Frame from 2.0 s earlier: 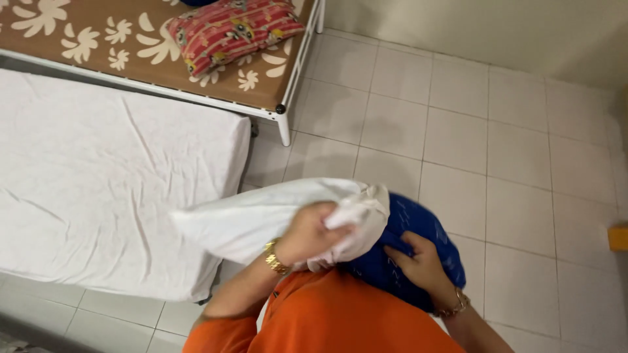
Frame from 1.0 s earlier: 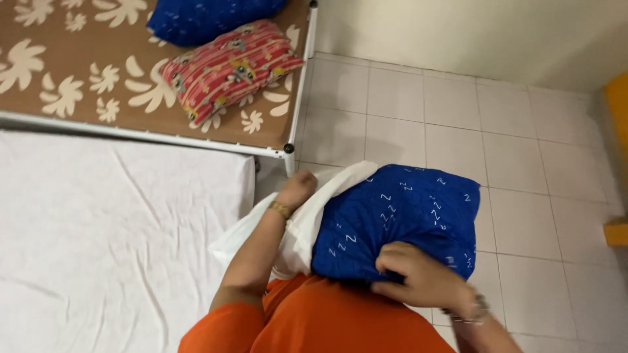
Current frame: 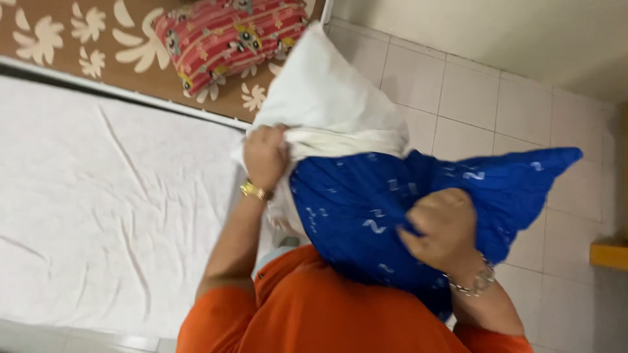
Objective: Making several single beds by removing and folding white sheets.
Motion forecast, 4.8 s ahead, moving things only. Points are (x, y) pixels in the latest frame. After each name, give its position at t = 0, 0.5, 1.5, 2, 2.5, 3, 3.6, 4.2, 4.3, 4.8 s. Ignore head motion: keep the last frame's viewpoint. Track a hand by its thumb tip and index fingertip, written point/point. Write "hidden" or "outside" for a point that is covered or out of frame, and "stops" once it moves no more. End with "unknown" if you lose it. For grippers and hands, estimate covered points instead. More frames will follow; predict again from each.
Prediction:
white pillowcase: (324, 110) (301, 61) (283, 99) (318, 67) (357, 57) (373, 51) (289, 31) (303, 28) (285, 50) (268, 6)
blue pillow with Z pattern: (412, 211) (438, 133) (458, 146) (442, 135) (446, 155) (396, 151) (393, 103) (390, 53) (377, 42) outside
left hand: (289, 149)/(292, 135) (302, 70)/(295, 70) (353, 125)/(350, 121) (369, 176)/(346, 166) (286, 108)/(280, 101) (382, 105)/(380, 106) (300, 74)/(291, 62) outside outside outside
right hand: (398, 226)/(411, 219) (426, 176)/(431, 181) (403, 175)/(420, 166) (442, 117)/(443, 96) (477, 159)/(472, 132) (378, 189)/(401, 133) (399, 109)/(387, 101) (375, 94)/(362, 88) (368, 95)/(355, 90) (391, 19)/outside

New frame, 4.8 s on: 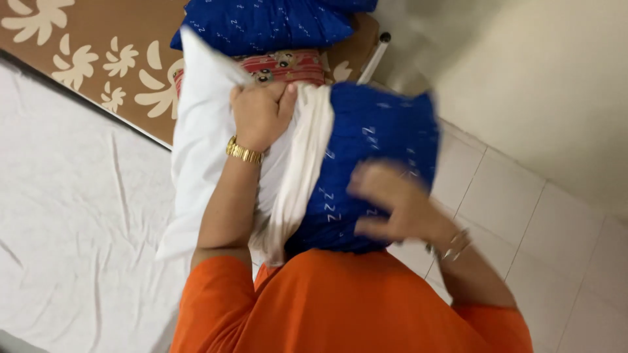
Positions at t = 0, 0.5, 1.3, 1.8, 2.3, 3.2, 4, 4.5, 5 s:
white pillowcase: (235, 162) (313, 132) (292, 148) (281, 187) (302, 126) (236, 155) (297, 116) (188, 72) (132, 244)
blue pillow with Z pattern: (363, 162) (459, 122) (455, 123) (469, 115) (439, 146) (441, 124) (411, 94) (343, 17) outside
left hand: (293, 91)/(287, 102) (296, 108)/(289, 118) (280, 146)/(277, 153) (338, 131)/(328, 135) (335, 152)/(321, 149) (217, 148)/(211, 156) (306, 146)/(282, 138) (163, 106)/(147, 103) (138, 242)/(126, 257)
right hand: (360, 223)/(356, 184) (409, 177)/(427, 164) (408, 182)/(410, 181) (428, 186)/(418, 167) (418, 148)/(417, 137) (439, 179)/(442, 176) (388, 118)/(378, 76) (321, 94)/(336, 74) outside

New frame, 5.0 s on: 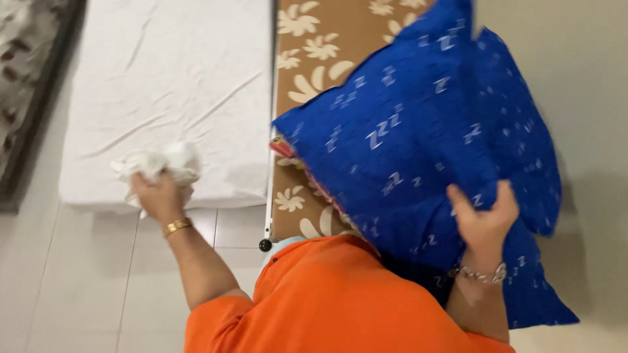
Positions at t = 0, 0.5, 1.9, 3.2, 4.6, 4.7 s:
white pillowcase: (159, 165) (300, 234) outside outside outside outside
blue pillow with Z pattern: (412, 157) (401, 168) outside hidden hidden hidden
left hand: (162, 169)/(145, 167) (299, 250)/(283, 239) outside outside outside outside
right hand: (451, 187)/(473, 184) (370, 195)/(367, 167) outside outside outside outside

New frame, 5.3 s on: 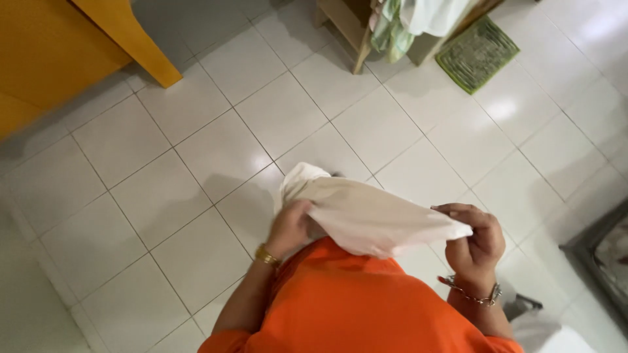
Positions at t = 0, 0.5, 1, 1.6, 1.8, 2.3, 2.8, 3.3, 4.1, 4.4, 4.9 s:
white pillowcase: (368, 216) (375, 105) (409, 91) (416, 43) (405, 9) outside outside outside outside outside outside
left hand: (314, 216)/(311, 200) (284, 99)/(285, 101) (407, 136)/(406, 115) (367, 54)/(358, 50) (347, 52)/(340, 48) outside outside outside outside (348, 41)/(350, 18) outside
right hand: (456, 220)/(456, 214) (466, 105)/(465, 99) (438, 104)/(429, 105) (463, 52)/(467, 38) outside outside outside outside outside outside outside

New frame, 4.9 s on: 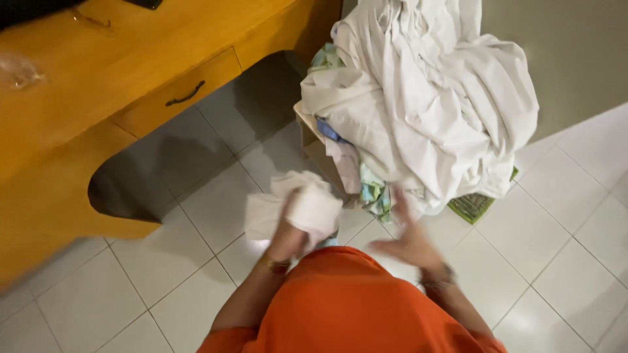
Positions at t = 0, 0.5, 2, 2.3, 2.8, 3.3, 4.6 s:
white pillowcase: (296, 208) (398, 157) (418, 29) (421, 29) (428, 25) (391, 91) (391, 91)
left hand: (307, 205)/(309, 188) (316, 162)/(305, 142) (409, 30)/outside (395, 36)/(397, 8) (401, 30)/outside (413, 31)/outside outside
right hand: (375, 243)/(397, 191) (472, 154)/(481, 145) (409, 71)/(457, 45) (405, 70)/(452, 53) (410, 69)/(452, 55) (338, 248)/(359, 254) outside

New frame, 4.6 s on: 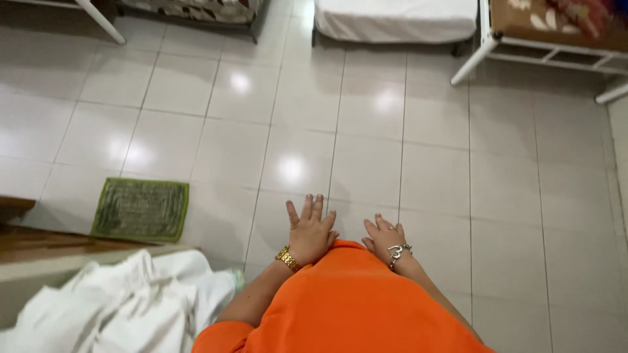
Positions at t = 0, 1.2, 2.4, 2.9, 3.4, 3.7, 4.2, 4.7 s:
white bed sheet: (397, 18) (397, 18) (397, 18) (397, 18) (397, 18) (397, 18) (345, 50) (344, 56)
left hand: (336, 234)/(333, 213) (309, 64)/(305, 56) outside outside outside outside (323, 25)/(310, 24) (315, 27)/(311, 29)
right hand: (366, 239)/(368, 221) (326, 74)/(320, 62) outside outside outside (331, 3)/(336, 5) (336, 34)/(338, 40) (335, 38)/(339, 48)

